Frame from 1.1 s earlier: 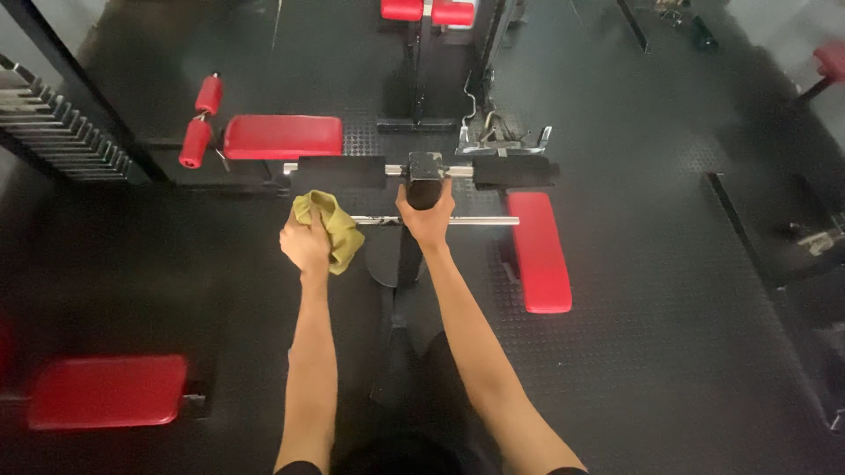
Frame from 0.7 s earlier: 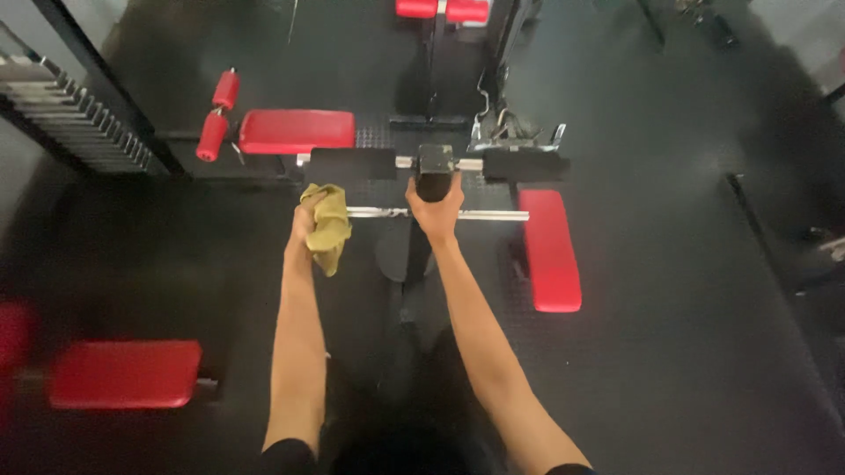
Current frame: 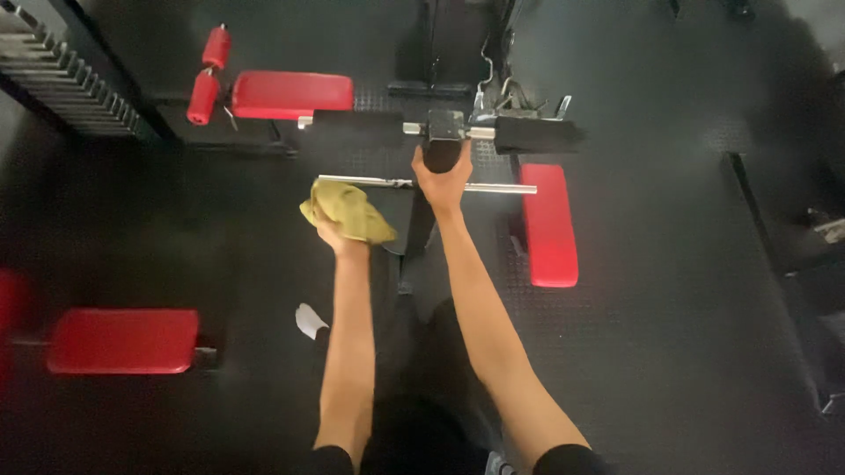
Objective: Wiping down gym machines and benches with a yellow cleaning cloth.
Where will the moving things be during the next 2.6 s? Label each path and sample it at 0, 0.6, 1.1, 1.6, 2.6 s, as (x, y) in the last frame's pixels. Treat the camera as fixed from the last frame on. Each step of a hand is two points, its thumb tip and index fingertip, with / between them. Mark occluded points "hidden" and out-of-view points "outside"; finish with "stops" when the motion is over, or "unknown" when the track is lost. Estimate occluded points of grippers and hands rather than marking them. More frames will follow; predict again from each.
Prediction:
yellow cleaning cloth: (346, 211) (391, 204) (408, 255) (428, 157) (414, 132)
left hand: (331, 194)/(325, 197) (399, 207)/(407, 169) (416, 256)/(412, 209) (382, 79)/(383, 70) (377, 85)/(360, 102)
right hand: (418, 150)/(444, 134) (419, 146)/(448, 135) (396, 258)/(444, 215) (413, 169)/(435, 159) (400, 145)/(409, 108)

